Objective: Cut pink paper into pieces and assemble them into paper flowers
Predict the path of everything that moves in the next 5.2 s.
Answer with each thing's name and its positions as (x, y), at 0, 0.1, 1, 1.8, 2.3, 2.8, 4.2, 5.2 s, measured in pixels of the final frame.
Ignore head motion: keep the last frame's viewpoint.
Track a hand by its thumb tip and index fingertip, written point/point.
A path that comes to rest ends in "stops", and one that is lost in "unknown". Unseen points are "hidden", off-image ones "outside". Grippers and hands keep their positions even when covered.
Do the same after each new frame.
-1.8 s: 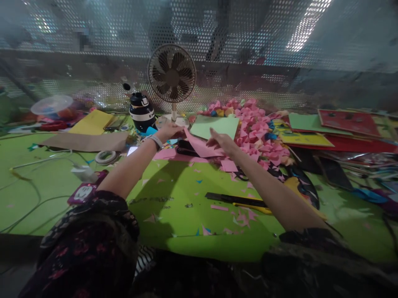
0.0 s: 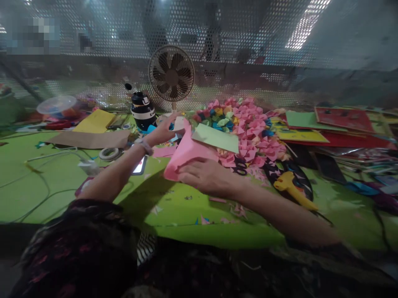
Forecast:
large pink paper sheet: (188, 156) (181, 160) (185, 179) (186, 173) (186, 176) (187, 181) (184, 218) (184, 218)
light green paper sheet: (216, 138) (216, 138) (216, 138) (216, 138) (216, 138) (325, 173) (195, 122) (201, 125)
left hand: (183, 134)/(183, 113) (174, 151)/(182, 126) (164, 187)/(151, 194) (169, 183)/(158, 192) (170, 184)/(157, 195) (171, 189)/(157, 197) (187, 132)/(190, 128) (189, 130)/(187, 118)
right hand: (183, 177)/(175, 181) (180, 191)/(173, 197) (205, 177)/(203, 168) (229, 170)/(221, 169) (257, 158)/(257, 156) (303, 176)/(314, 178) (198, 136)/(196, 139) (210, 123)/(209, 120)

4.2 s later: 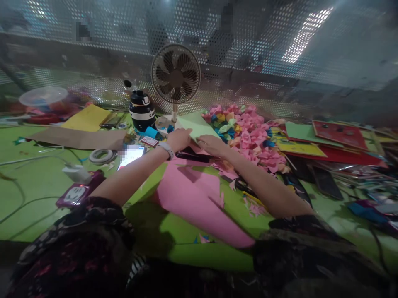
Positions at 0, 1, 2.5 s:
light green paper sheet: (196, 127) (204, 129) (174, 128)
left hand: (188, 137)/(191, 133) (189, 134)/(188, 122) (154, 114)/(158, 112)
right hand: (199, 142)/(196, 144) (212, 129)/(210, 125) (214, 140)/(213, 140)

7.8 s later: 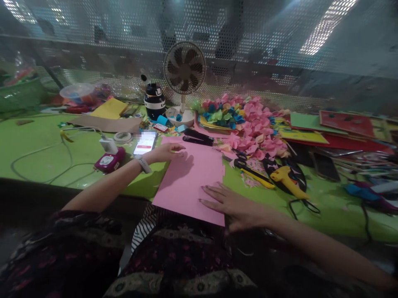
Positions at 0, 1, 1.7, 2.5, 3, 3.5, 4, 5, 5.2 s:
large pink paper sheet: (192, 180) (195, 169) (197, 170) (199, 171) (198, 171) (198, 170) (198, 170) (195, 168) (195, 168)
left hand: (185, 155)/(186, 151) (165, 145)/(170, 163) (177, 159)/(169, 159) (202, 206)/(208, 179) (202, 204)/(208, 177) (202, 204)/(208, 176) (202, 204)/(208, 177) (181, 204)/(193, 178) (176, 206)/(189, 178)
right hand: (221, 229)/(199, 201) (211, 158)/(225, 167) (215, 160)/(224, 164) (215, 159)/(224, 163) (214, 158)/(222, 163) (215, 160)/(223, 164) (215, 160)/(222, 164) (212, 207)/(210, 178) (199, 203)/(200, 175)

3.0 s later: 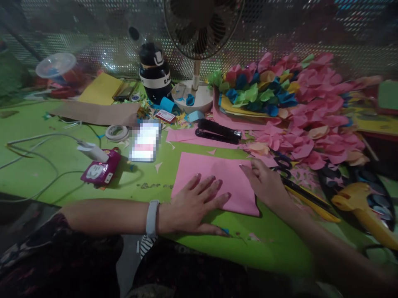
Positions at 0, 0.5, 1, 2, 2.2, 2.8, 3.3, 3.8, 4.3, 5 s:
large pink paper sheet: (215, 182) (216, 182) (215, 182) (211, 182) (212, 184) (211, 185) (205, 173) (204, 169) stops
left hand: (221, 238)/(230, 194) (221, 237)/(230, 193) (220, 237)/(229, 194) (192, 234)/(209, 196) (186, 235)/(203, 196) (177, 233)/(192, 193) (170, 205)/(176, 174) (212, 200)/(195, 194) (208, 202)/(200, 196) (224, 204)/(204, 197)
right hand: (240, 166)/(252, 174) (241, 169)/(253, 175) (240, 168)/(252, 175) (234, 241)/(231, 194) (217, 239)/(218, 189) (236, 251)/(234, 198) (232, 232)/(233, 187) (207, 192)/(221, 196) (207, 195)/(219, 192) (226, 201)/(242, 197)

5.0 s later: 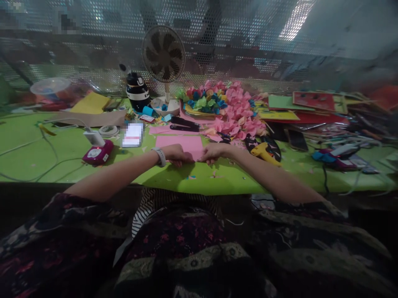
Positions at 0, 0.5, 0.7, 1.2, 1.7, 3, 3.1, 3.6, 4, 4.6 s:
yellow and black utility knife: (236, 151) (236, 151) (236, 151) (236, 151) (236, 151) (236, 151) (236, 151) (236, 151) (233, 153) (230, 156)
left hand: (193, 164)/(180, 164) (169, 162)/(152, 165) (159, 162)/(143, 168) (180, 145)/(168, 150) (184, 145)/(169, 150) (184, 148)/(173, 153) (184, 148)/(174, 154) (182, 146)/(171, 152) (184, 156)/(185, 143) (185, 161)/(188, 144)
right hand: (195, 165)/(205, 161) (194, 165)/(205, 160) (195, 166)/(206, 161) (194, 113)/(195, 114) (191, 110)/(191, 110) (193, 99)/(194, 103) (195, 97)/(197, 103) (204, 108)/(206, 113) unknown

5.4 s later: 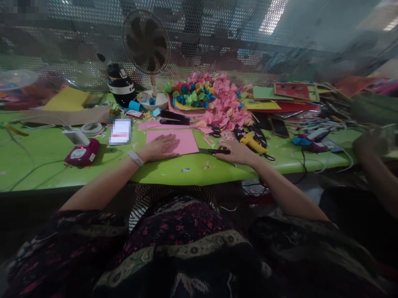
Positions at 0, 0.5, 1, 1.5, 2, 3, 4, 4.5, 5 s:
yellow and black utility knife: (218, 151) (211, 150) (215, 151) (210, 151) (205, 153) (205, 150) (190, 153) (183, 154) (182, 156)
left hand: (178, 155)/(178, 140) (178, 155)/(178, 140) (178, 155)/(179, 140) (178, 154)/(179, 141) (178, 155)/(179, 140) (170, 151)/(172, 139) (168, 147)/(173, 139) (169, 147)/(173, 139) (162, 145)/(167, 139)
right hand: (214, 155)/(217, 153) (206, 153)/(209, 148) (210, 155)/(214, 153) (205, 156)/(209, 152) (202, 157)/(206, 154) (201, 154)/(204, 151) (189, 156)/(189, 151) (184, 156)/(188, 154) (186, 158)/(190, 155)

